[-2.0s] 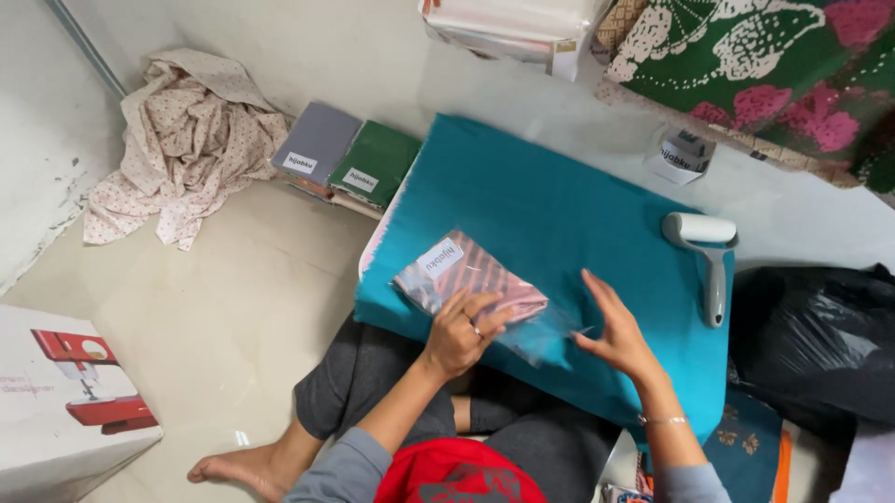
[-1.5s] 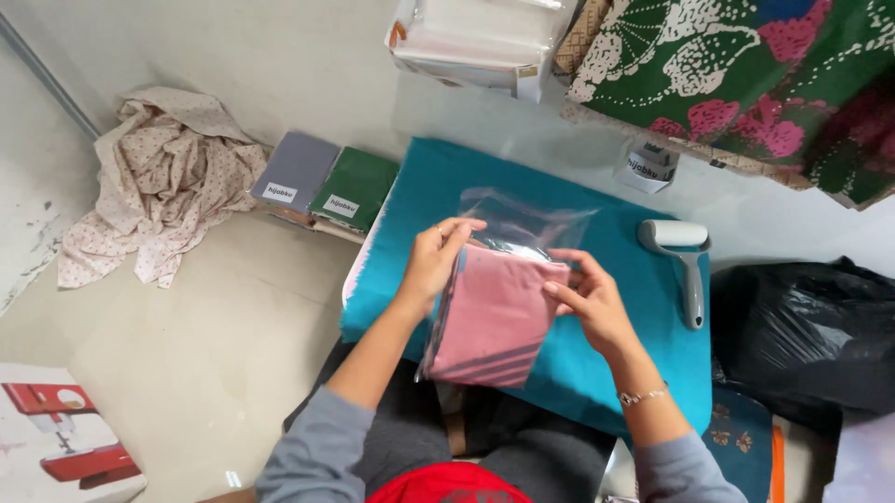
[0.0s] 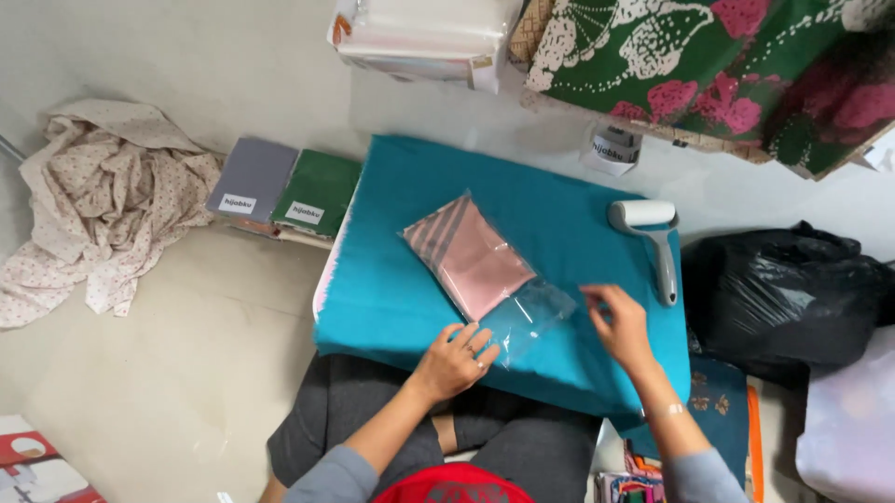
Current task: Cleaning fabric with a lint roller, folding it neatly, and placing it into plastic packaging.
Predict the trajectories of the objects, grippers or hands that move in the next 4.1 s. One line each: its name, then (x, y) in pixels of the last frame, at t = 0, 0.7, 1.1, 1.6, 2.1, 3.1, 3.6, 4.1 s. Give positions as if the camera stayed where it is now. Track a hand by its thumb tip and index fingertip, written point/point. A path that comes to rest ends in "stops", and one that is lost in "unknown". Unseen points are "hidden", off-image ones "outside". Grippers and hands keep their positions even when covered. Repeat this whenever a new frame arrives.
pink striped scarf in clear plastic bag: (470, 260) (463, 281) (461, 285) (462, 284) (464, 278) stops
left hand: (493, 355)/(498, 344) (429, 370)/(428, 358) (431, 365)/(434, 355) (425, 349)/(428, 347) (426, 311)/(424, 311) (418, 311)/(410, 299) (418, 308)/(408, 297) (446, 295)/(447, 290)
right hand: (588, 305)/(580, 291) (514, 354)/(514, 347) (513, 356)/(511, 353) (513, 345)/(519, 345) (506, 308)/(509, 313) (420, 271)/(424, 239) (423, 271)/(425, 239) (453, 247)/(446, 222)

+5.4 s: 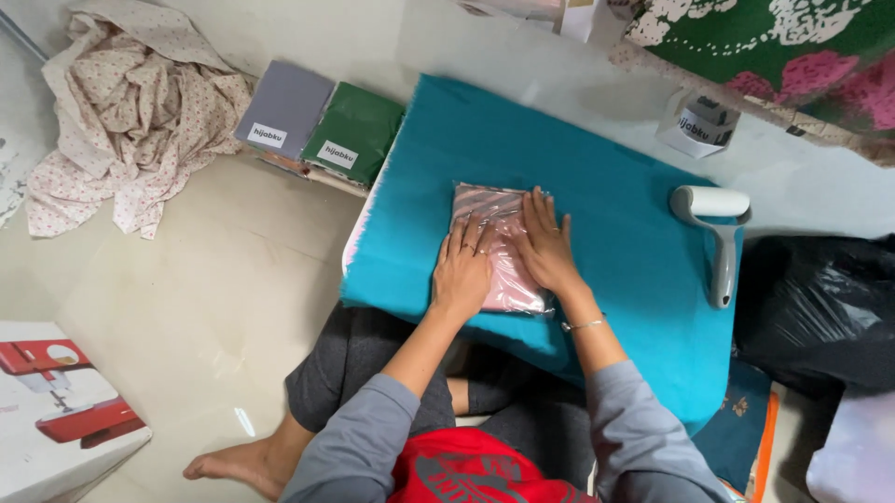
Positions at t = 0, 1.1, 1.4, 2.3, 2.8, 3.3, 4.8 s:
pink striped scarf in clear plastic bag: (502, 249) (513, 280) (495, 273) (501, 270) (496, 265) (261, 155) (281, 134)
left hand: (489, 256)/(492, 222) (494, 217)/(485, 210) (467, 227)/(457, 216) (483, 230)/(476, 213) (467, 238)/(460, 221) (242, 143)/(227, 134) (309, 95)/(287, 76)
right hand: (511, 229)/(525, 195) (583, 209)/(582, 182) (484, 247)/(494, 206) (534, 245)/(565, 199) (533, 234)/(551, 215) (537, 247)/(539, 229) (576, 328)/(577, 312)

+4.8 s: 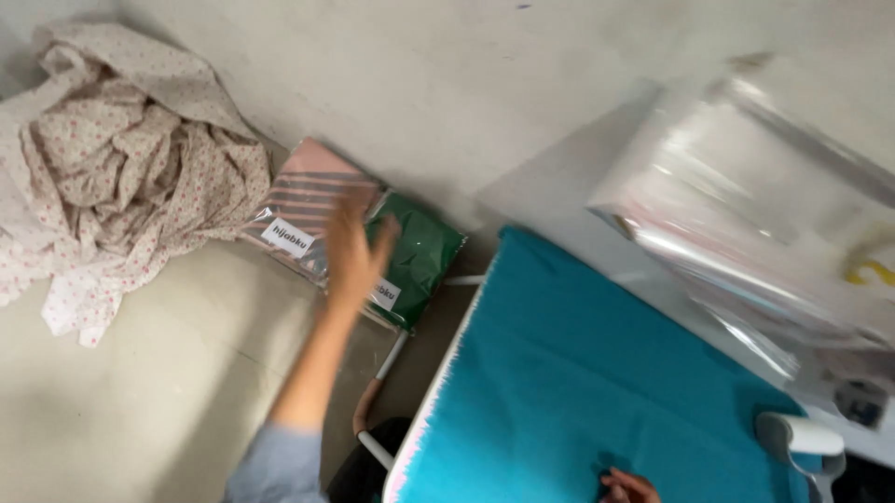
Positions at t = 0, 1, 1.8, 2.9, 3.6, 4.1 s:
left hand: (393, 222)/(371, 193) (522, 489)/(512, 429) outside/(599, 491) outside outside outside
right hand: (608, 488)/(613, 468) outside outside outside outside outside

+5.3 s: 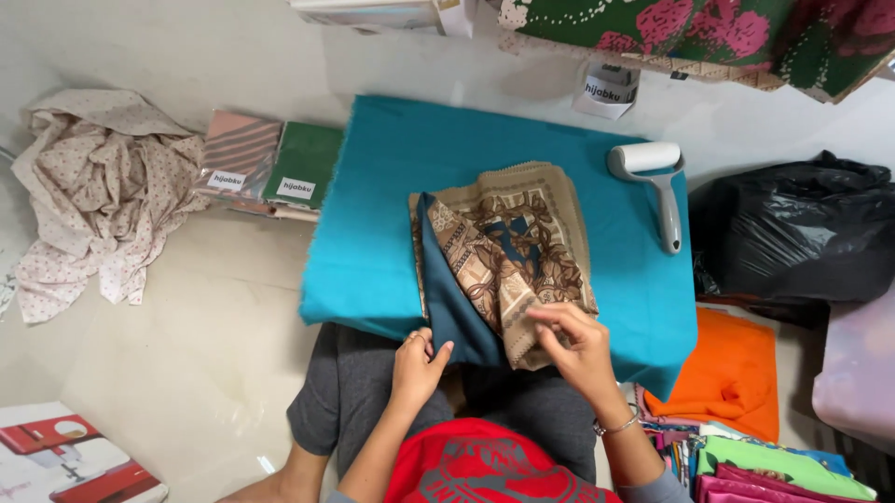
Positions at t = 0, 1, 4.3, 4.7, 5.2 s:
blue and beige floral scarf: (503, 265) (503, 264) (482, 244) (481, 271) (479, 256)
left hand: (451, 345)/(433, 354) (465, 328)/(476, 306) (210, 369)/(214, 361) (282, 381)/(291, 373) (322, 360)/(326, 334)
right hand: (537, 325)/(526, 317) (525, 368)/(514, 354) (836, 368)/(822, 360) (749, 406)/(730, 397) (703, 352)/(700, 336)

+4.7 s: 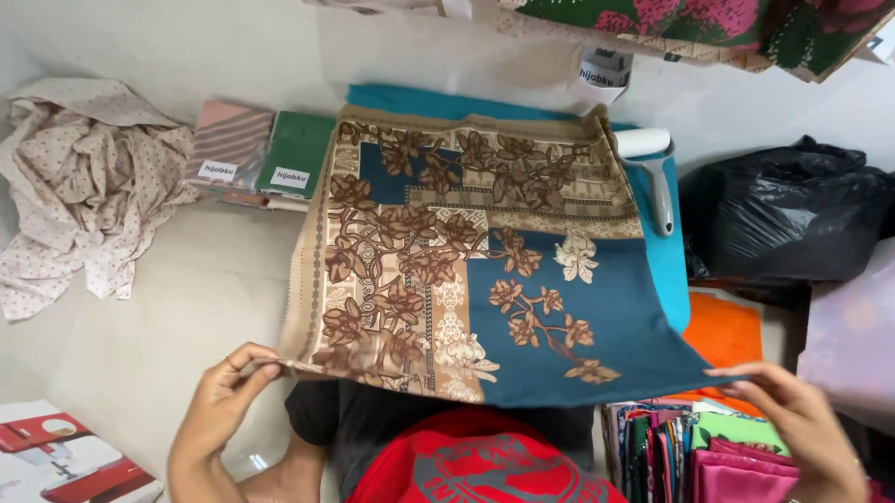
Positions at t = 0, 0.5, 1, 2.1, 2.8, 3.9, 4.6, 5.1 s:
blue and beige floral scarf: (475, 258) (470, 236) stops
white and gray lint roller: (647, 163) (647, 163) (651, 149) (596, 149) (572, 191) (410, 151) (424, 228) (381, 131)
left hand: (275, 372)/(285, 363) (316, 349)/(320, 323) (407, 220)/(402, 194) (374, 175)/(359, 155) (331, 162)/(326, 174) (347, 205)/(323, 180) (355, 222)/(327, 194) (358, 220)/(331, 197)
right hand: (742, 386)/(723, 378) (697, 334)/(694, 319) (606, 157)/(614, 146) (608, 209)/(608, 173) (612, 253)/(598, 223) (468, 191)/(448, 167) (482, 288)/(468, 245) (417, 167)/(411, 140)

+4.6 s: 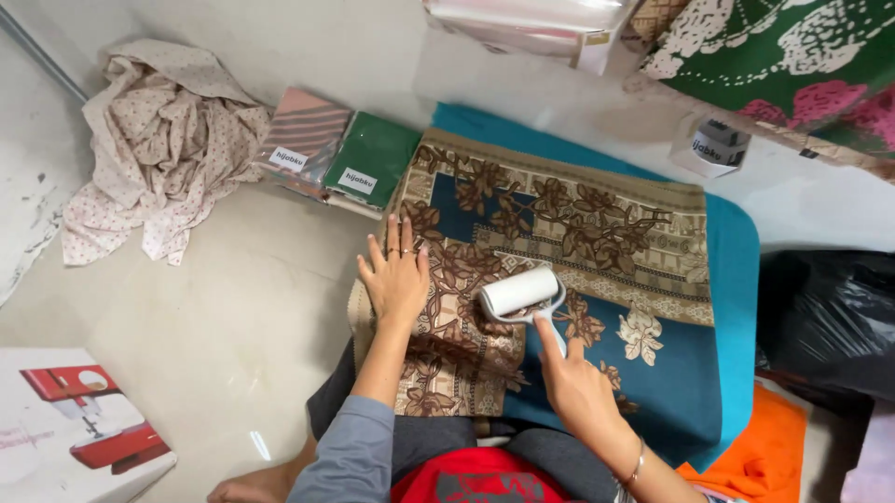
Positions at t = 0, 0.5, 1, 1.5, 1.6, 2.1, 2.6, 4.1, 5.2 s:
white and gray lint roller: (531, 307) (485, 177) (580, 259) (602, 293) (633, 298) (701, 249) (585, 288) (605, 286) (722, 300)
left hand: (424, 253)/(402, 219) (428, 251)/(405, 222) (492, 232)/(474, 202) (531, 240)/(520, 204) (533, 241)/(520, 205) (535, 240)/(522, 204) (412, 255)/(400, 226) (426, 266)/(407, 230) (427, 266)/(411, 230)
right hand: (546, 353)/(541, 307) (497, 210)/(497, 182) (583, 298)/(587, 262) (604, 340)/(612, 301) (631, 342)/(642, 304) (702, 294)/(713, 259) (635, 312)/(608, 291) (608, 336)/(613, 300) (707, 346)/(724, 316)

